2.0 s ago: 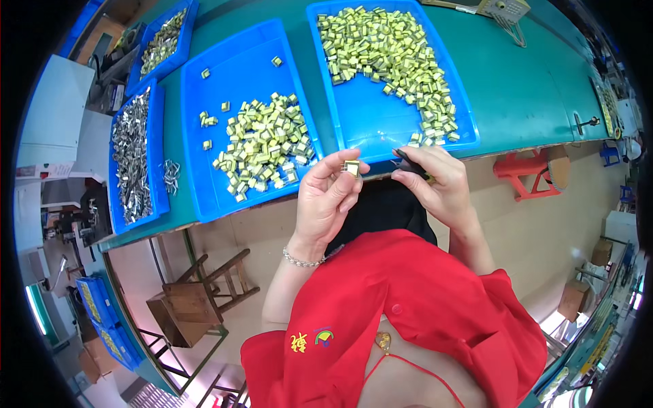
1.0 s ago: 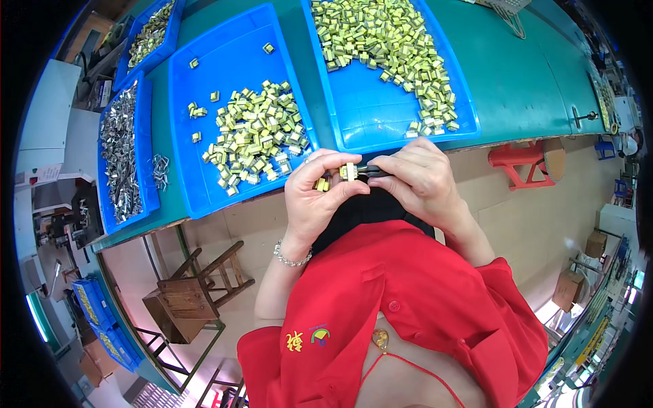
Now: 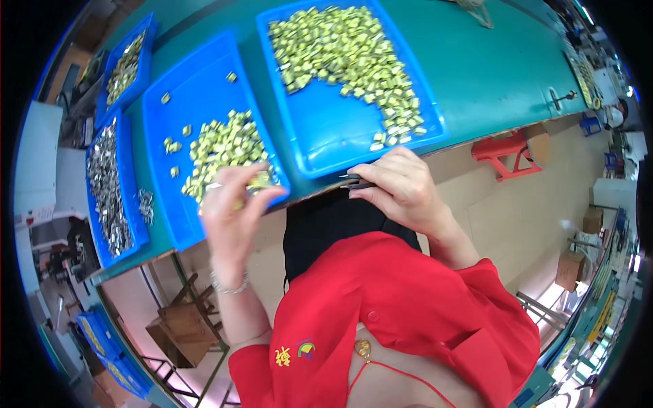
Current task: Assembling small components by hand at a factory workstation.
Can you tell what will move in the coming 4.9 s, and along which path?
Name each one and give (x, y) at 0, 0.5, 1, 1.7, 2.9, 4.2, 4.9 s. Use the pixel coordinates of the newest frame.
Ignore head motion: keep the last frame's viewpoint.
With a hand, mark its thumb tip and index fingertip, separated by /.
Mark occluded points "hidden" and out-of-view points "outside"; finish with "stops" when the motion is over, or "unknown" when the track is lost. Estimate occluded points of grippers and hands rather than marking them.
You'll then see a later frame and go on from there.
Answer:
black snips with yellow handle: (359, 183) (401, 172) (396, 167) (352, 184) (366, 182) (344, 190) (356, 195)
small yellow transformer: (380, 138) (376, 139) (341, 149) (326, 189) (295, 183) hidden hidden
small yellow transformer: (377, 146) (377, 146) (377, 146) (377, 146) (377, 146) (314, 190) (317, 187)
left hand: (281, 192)/(262, 166) (372, 151)/(359, 138) (340, 165)/(338, 134) (328, 204)/(326, 176) (297, 195)/(291, 171) (319, 203)/(313, 174) (320, 191)/(309, 175)
right hand: (357, 195)/(357, 172) (386, 185)/(392, 159) (383, 177)/(389, 152) (351, 196)/(354, 178) (360, 197)/(363, 175) (345, 200)/(347, 181) (332, 200)/(328, 182)

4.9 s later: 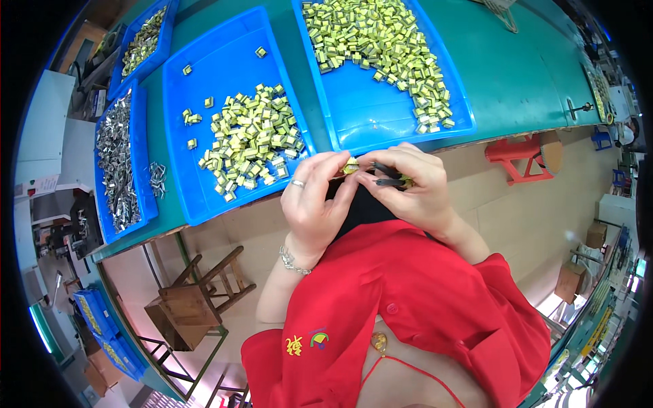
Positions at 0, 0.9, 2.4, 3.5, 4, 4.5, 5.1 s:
black snips with yellow handle: (391, 176) (392, 170) (372, 168) (412, 159) (436, 155) (442, 155) (455, 156)
left hand: (352, 171)/(345, 152) (359, 175)/(350, 154) (350, 181)/(348, 153) (357, 111)/(364, 87) (379, 127)/(387, 106) (415, 123)/(417, 82) (409, 133)/(419, 122)
right hand: (365, 179)/(364, 161) (366, 173)/(365, 165) (374, 177)/(375, 160) (400, 169)/(404, 148) (421, 163)/(425, 143) (425, 159)/(431, 140) (436, 159)/(441, 139)

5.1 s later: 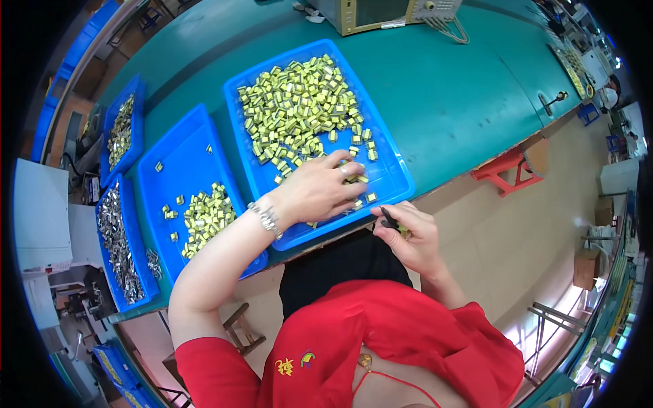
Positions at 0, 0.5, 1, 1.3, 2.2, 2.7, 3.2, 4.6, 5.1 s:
black snips with yellow handle: (393, 222) (387, 220) (380, 224) (356, 235) (304, 255) (308, 257) (308, 259) (321, 249) (304, 265)
small yellow transformer: hidden hidden (288, 162) (267, 219) (284, 258) (289, 259) (293, 261) hidden hidden
left hand: (352, 203)/(360, 190) (328, 163)/(328, 153) (281, 158)/(288, 153) (266, 227)/(267, 201) (290, 267)/(280, 247) (295, 268)/(283, 248) (298, 270)/(289, 250) (280, 272)/(274, 248) (295, 278)/(280, 255)
right hand: (373, 230)/(376, 208) (370, 228)/(372, 205) (363, 230)/(361, 210) (341, 241)/(337, 222) (311, 263)/(303, 249) (312, 265)/(307, 252) (313, 266)/(306, 251) (318, 260)/(309, 241) (311, 274)/(301, 259)

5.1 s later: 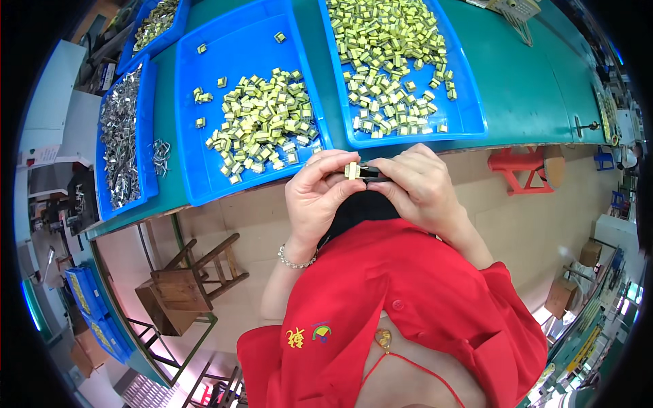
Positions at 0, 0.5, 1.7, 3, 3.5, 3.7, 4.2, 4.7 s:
black snips with yellow handle: (373, 174) (374, 171) (408, 158) (376, 169) stops
small yellow transformer: hidden hidden hidden (335, 166) (350, 168) (348, 168) (355, 170) (337, 161)
left hand: (361, 186)/(352, 155) (365, 186)/(357, 154) (363, 119)/(364, 116) (327, 177)/(330, 148) (350, 183)/(343, 152) (351, 182)/(344, 155) (354, 182)/(351, 156) (334, 171)/(329, 148)
right hand: (377, 187)/(376, 166) (378, 182)/(378, 163) (400, 169)/(406, 149) (373, 183)/(375, 161) (372, 184)/(374, 163) (376, 182)/(377, 162) (373, 182)/(374, 165) (379, 180)/(381, 163)

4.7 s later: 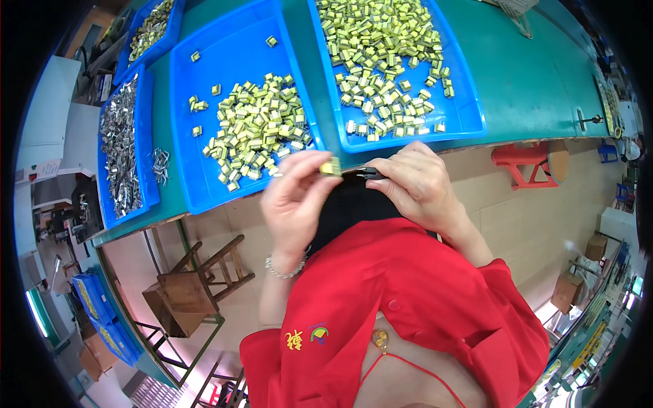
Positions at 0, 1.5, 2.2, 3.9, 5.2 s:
black snips with yellow handle: (371, 173) (404, 169) (392, 171) (371, 158) (417, 149)
small yellow transformer: hidden (383, 159) (378, 156) (346, 156) hidden
left hand: (328, 177)/(322, 155) (361, 166)/(361, 145) (363, 167)/(365, 150) (346, 169)/(341, 142) (354, 111)/(358, 106)
right hand: (374, 184)/(375, 167) (389, 161)/(377, 151) (390, 149)/(373, 152) (376, 169)/(374, 150) (405, 161)/(410, 136)

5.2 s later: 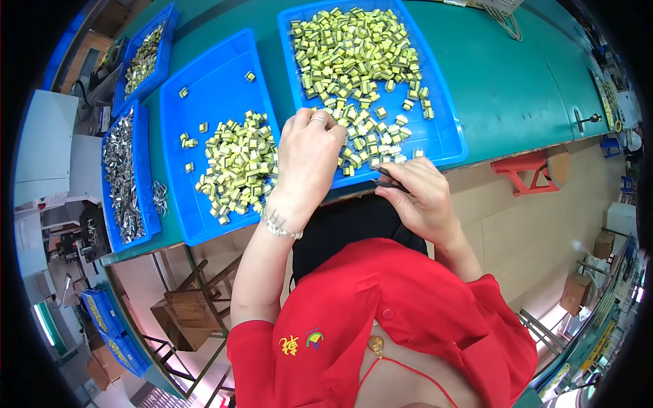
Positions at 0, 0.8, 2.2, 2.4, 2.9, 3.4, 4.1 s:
black snips with yellow handle: (390, 180) (367, 190) (352, 199) (368, 189) (396, 180) (386, 182) (340, 197)
small yellow transformer: hidden (336, 185) (333, 197) (267, 180) hidden hidden hidden
small yellow transformer: hidden hidden hidden hidden hidden (325, 141) (316, 194)
left hand: (330, 143)/(334, 138) (336, 197)/(335, 170) (331, 208)/(332, 185) (274, 187)/(270, 163) (332, 131)/(335, 129) (316, 147)/(320, 130) (298, 195)/(315, 178)
right hand: (380, 192)/(382, 168) (366, 200)/(367, 178) (355, 208)/(355, 192) (366, 202)/(366, 183) (384, 190)/(385, 168) (375, 192)/(378, 169) (348, 207)/(342, 189)

